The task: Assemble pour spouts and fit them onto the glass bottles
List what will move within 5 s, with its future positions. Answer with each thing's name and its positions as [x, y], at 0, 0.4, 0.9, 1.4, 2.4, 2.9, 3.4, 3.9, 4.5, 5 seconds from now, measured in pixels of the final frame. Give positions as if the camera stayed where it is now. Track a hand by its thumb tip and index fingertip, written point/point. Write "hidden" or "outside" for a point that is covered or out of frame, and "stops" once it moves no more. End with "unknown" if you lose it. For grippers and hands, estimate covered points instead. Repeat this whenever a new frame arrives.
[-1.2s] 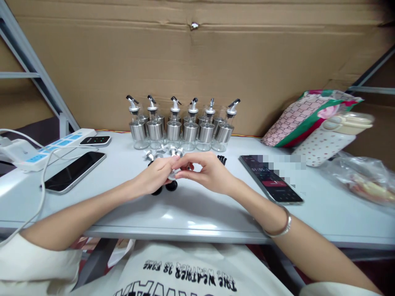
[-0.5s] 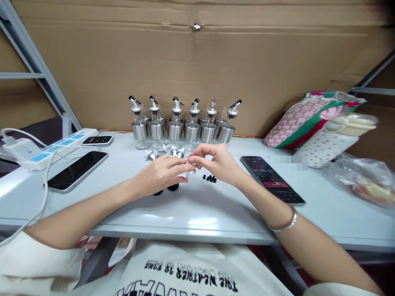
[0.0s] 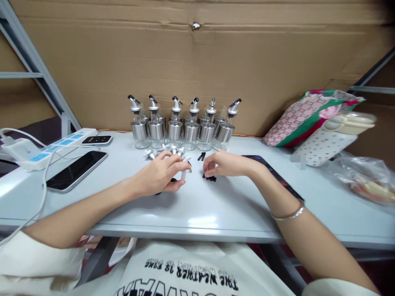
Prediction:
silver pour spout: [185, 169] [187, 169] [186, 168] [187, 166] [194, 153] [191, 160] [194, 158] [200, 148] [192, 151] [190, 151]
black ribbed rubber stopper: hidden hidden [193, 164] [193, 164] [193, 164] [180, 163] [180, 163] [182, 162] stops
small black spout cap: [204, 176] [202, 173] [187, 158] [193, 154] [202, 146] [197, 151] [202, 148] [209, 138] [201, 143] [200, 144]
left hand: [184, 176]/[189, 171] [186, 181]/[191, 174] [186, 186]/[190, 175] [181, 175]/[193, 172] [180, 169]/[183, 164] [179, 166]/[185, 159] [179, 168]/[191, 155] [181, 167]/[179, 165] [184, 173]/[181, 169] [179, 165]/[179, 163]
right hand: [206, 174]/[206, 174] [204, 172]/[204, 175] [192, 158]/[186, 161] [195, 154]/[187, 155] [198, 142]/[197, 149] [193, 147]/[189, 154] [200, 145]/[193, 151] [207, 134]/[199, 142] [198, 140]/[194, 146] [198, 140]/[193, 145]

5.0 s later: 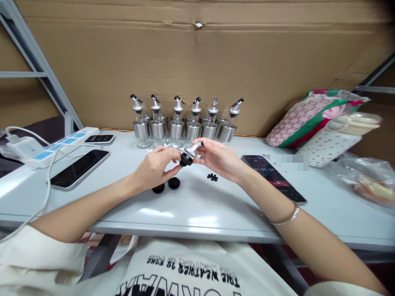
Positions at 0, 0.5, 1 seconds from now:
silver pour spout: [192, 150] [188, 155] [187, 158]
black ribbed rubber stopper: [186, 160] [184, 161] [183, 167]
small black spout cap: [202, 143] [196, 145] [190, 148]
left hand: [181, 164]/[181, 162] [181, 164]/[184, 154] [181, 170]/[186, 160]
right hand: [200, 140]/[195, 145] [197, 142]/[192, 149] [193, 148]/[190, 148]

